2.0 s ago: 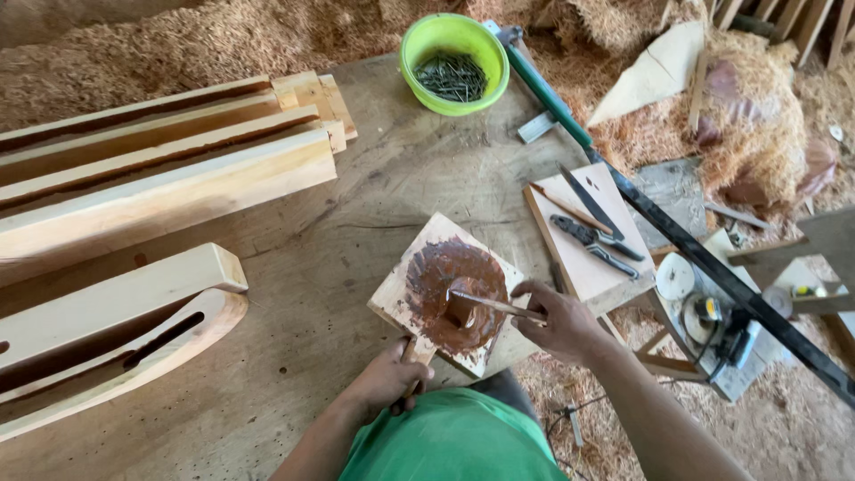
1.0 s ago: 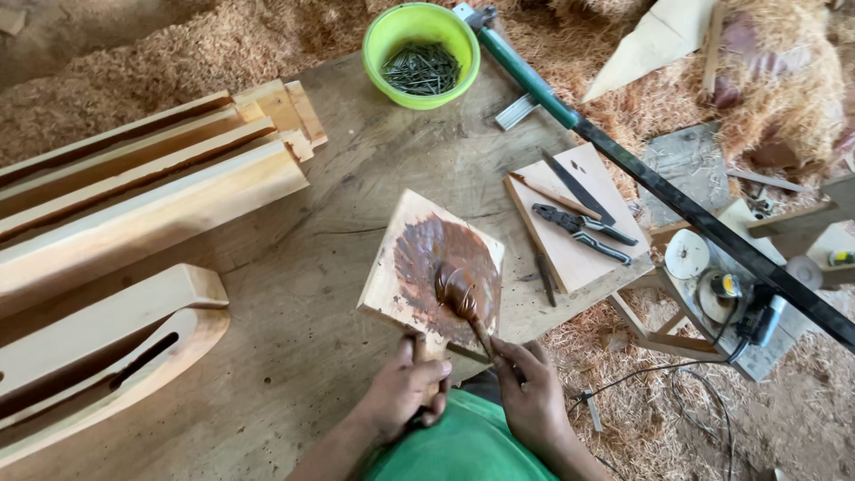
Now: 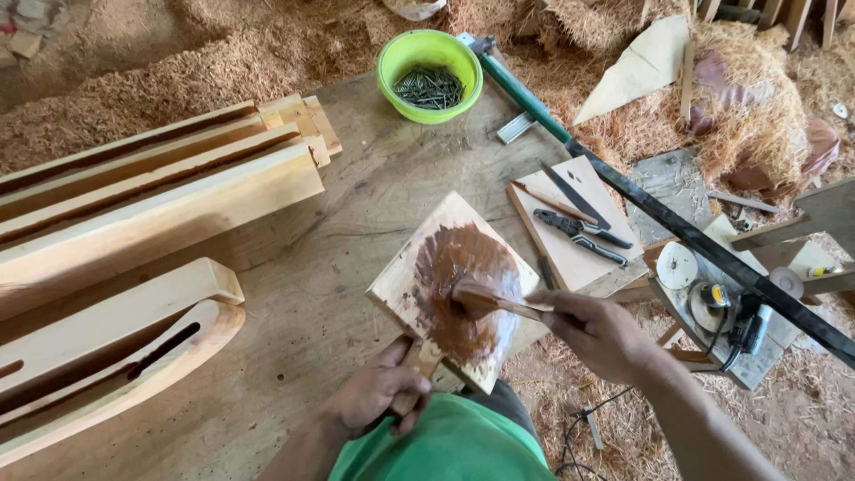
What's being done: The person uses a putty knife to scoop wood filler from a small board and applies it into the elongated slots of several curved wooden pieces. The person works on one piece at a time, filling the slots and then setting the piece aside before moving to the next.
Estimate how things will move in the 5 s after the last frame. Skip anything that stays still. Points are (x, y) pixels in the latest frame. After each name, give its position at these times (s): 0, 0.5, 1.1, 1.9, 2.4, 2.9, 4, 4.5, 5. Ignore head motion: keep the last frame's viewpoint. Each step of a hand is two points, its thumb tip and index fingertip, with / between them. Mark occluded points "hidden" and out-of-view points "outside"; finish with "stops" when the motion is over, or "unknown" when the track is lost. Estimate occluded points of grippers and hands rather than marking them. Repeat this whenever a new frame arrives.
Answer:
square wooden filler board with handle: (454, 291) (464, 299) (454, 255) (448, 291) (446, 303) (447, 301) (458, 301) (469, 287) (459, 286)
wooden mixing spatula: (508, 306) (512, 292) (488, 309) (509, 317) (482, 349) (482, 350) (484, 356) (514, 349) (612, 188)
left hand: (425, 381)/(432, 347) (397, 392)/(422, 350) (483, 385)/(451, 327) (441, 379)/(443, 342) (441, 383)/(438, 369) (442, 382)/(438, 367) (444, 385)/(438, 371) (448, 378)/(439, 362) (421, 366)/(393, 345)
right hand: (551, 326)/(536, 306) (540, 312)/(533, 299) (497, 341)/(496, 321) (533, 344)/(534, 328) (501, 369)/(494, 353) (515, 371)/(500, 362) (510, 377)/(500, 363) (533, 353)/(515, 347) (625, 211)/(626, 195)

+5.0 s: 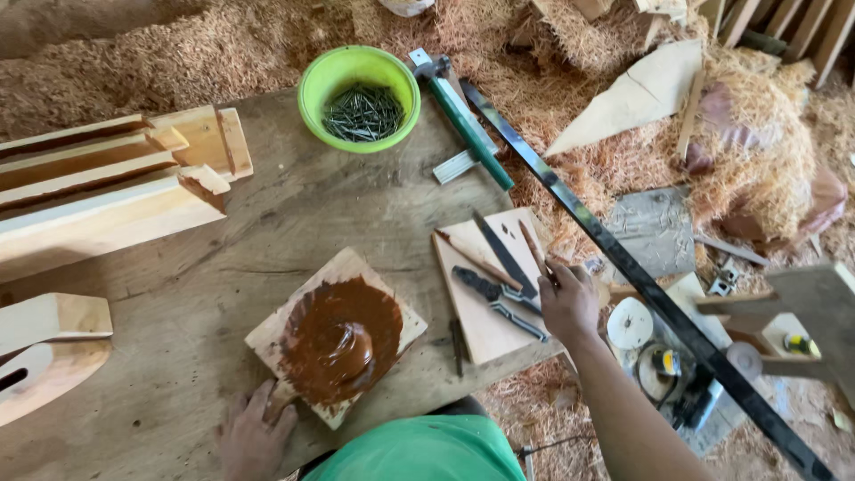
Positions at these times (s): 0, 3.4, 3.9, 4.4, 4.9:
square wooden filler board with handle: (337, 338) (171, 392) stops
wooden mixing spatula: (534, 250) hidden hidden (454, 229) (454, 229)
black-handled putty knife: (504, 254) (185, 341) outside outside outside
curved slotted wooden piece: (47, 377) (47, 377) (50, 377) (51, 420) (158, 381)
left hand: (293, 413)/(269, 384) outside outside outside outside
right hand: (543, 278)/(549, 260) (169, 384)/(185, 371) outside outside outside

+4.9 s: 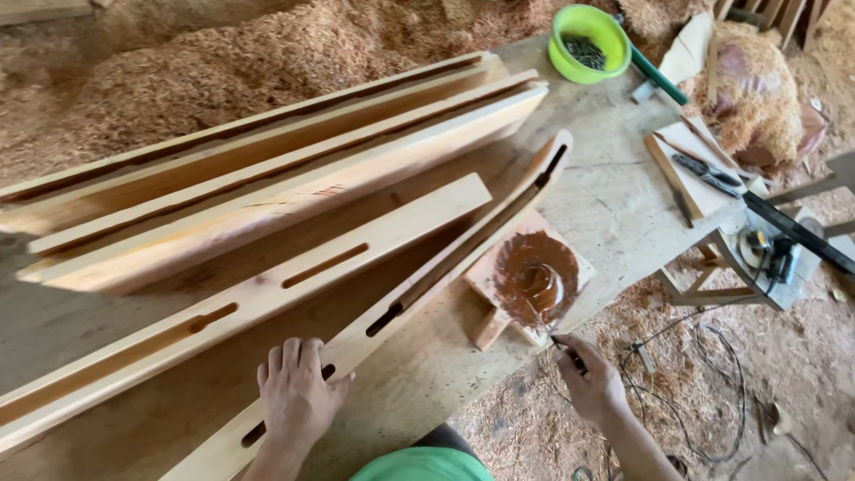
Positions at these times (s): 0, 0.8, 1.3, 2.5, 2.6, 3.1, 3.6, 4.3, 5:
black-handled putty knife: (566, 350) (574, 329) (567, 321) (579, 346) (566, 341) (412, 341) (405, 336) (382, 370) (395, 344)
curved slotted wooden piece: (385, 321) (385, 306) (391, 304) (411, 295) (409, 294) (398, 304) (379, 317) (369, 320) (363, 325)
left hand: (348, 379)/(318, 342) (290, 431)/(253, 387) (298, 426)/(259, 384) (292, 466)/(246, 394) (279, 468)/(242, 411) (258, 458)/(243, 408) (256, 462)/(239, 417) (253, 460)/(239, 413) (255, 449)/(241, 413)
right hand: (561, 357)/(560, 340) (573, 331)/(571, 329) (577, 331)/(577, 324) (573, 329)/(567, 336) (560, 325)/(552, 333) (412, 353)/(415, 338) (395, 347)/(404, 333) (389, 382)/(397, 371) (390, 348)/(412, 350)

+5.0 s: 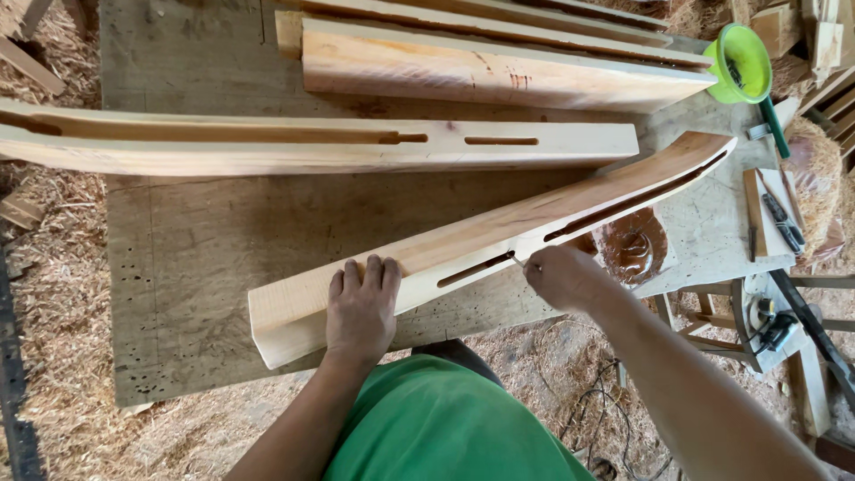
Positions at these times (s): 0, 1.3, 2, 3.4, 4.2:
black-handled putty knife: (526, 266) (461, 288) (498, 270) (467, 292) (631, 347)
curved slotted wooden piece: (524, 235) (512, 231) (519, 230) (534, 227) (551, 220)
left hand: (383, 296)/(386, 260) (383, 292)/(383, 258) (384, 290)/(387, 263) (386, 296)/(393, 256) (430, 290)/(428, 216)
right hand: (527, 267)/(535, 278) (458, 296)/(472, 300) (503, 278)/(490, 264) (476, 302)/(488, 318) (647, 334)/(627, 315)

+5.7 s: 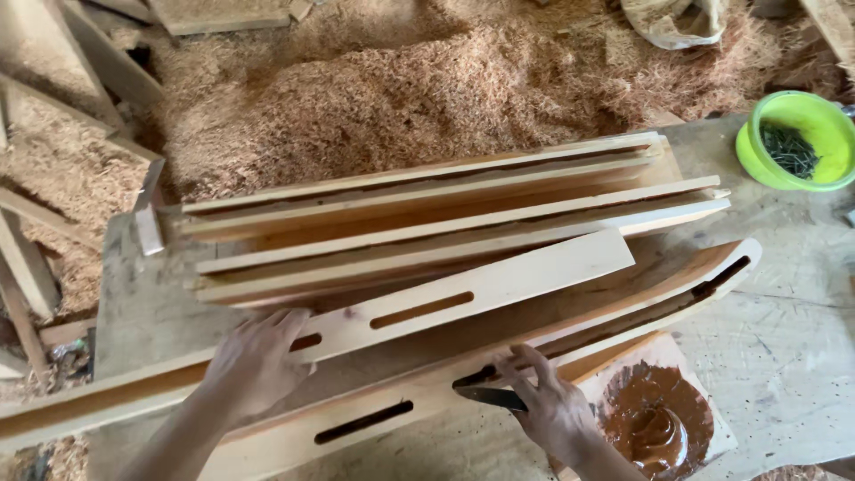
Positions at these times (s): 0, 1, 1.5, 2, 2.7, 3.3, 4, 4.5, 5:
black-handled putty knife: (494, 397) (497, 365) outside outside outside outside outside outside outside
curved slotted wooden piece: (461, 381) (455, 336) (434, 328) stops
curved slotted wooden piece: (314, 339) (321, 345) (395, 436) (480, 397) (495, 409) stops
left hand: (309, 369)/(300, 313) (239, 384)/(219, 374) outside/(355, 432) (484, 428)/(471, 374) outside/(556, 464) outside/(580, 470) outside/(586, 472) outside/(582, 470) outside/(590, 467)
right hand: (506, 402)/(494, 354) (497, 375)/(501, 336) outside outside outside outside outside outside outside

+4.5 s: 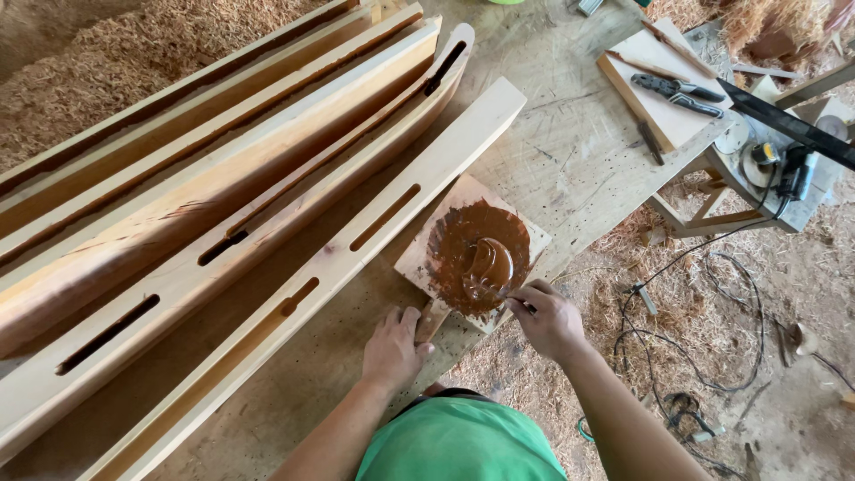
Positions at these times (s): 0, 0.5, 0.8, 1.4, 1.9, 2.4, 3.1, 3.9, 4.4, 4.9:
black-handled putty knife: (518, 302) (504, 325) (527, 282) (457, 198) (466, 203) (440, 231) (450, 207) (436, 212) (417, 234) (388, 262)
curved slotted wooden piece: (302, 295) (302, 295) (302, 295) (307, 302) (313, 309) (316, 308) stops
left hand: (433, 350)/(415, 315) (421, 332)/(409, 307) (273, 361)/(231, 296) (261, 383)/(239, 332) (263, 391)/(245, 341) (267, 393)/(247, 344) stops
right hand: (509, 302)/(512, 299) (508, 322)/(510, 323) (528, 279)/(526, 284) (447, 212)/(450, 201) (460, 210)/(464, 202) (436, 242)/(438, 231) (454, 218)/(462, 211) (443, 218)/(456, 225) (420, 240)/(437, 243) (392, 271)/(415, 274)

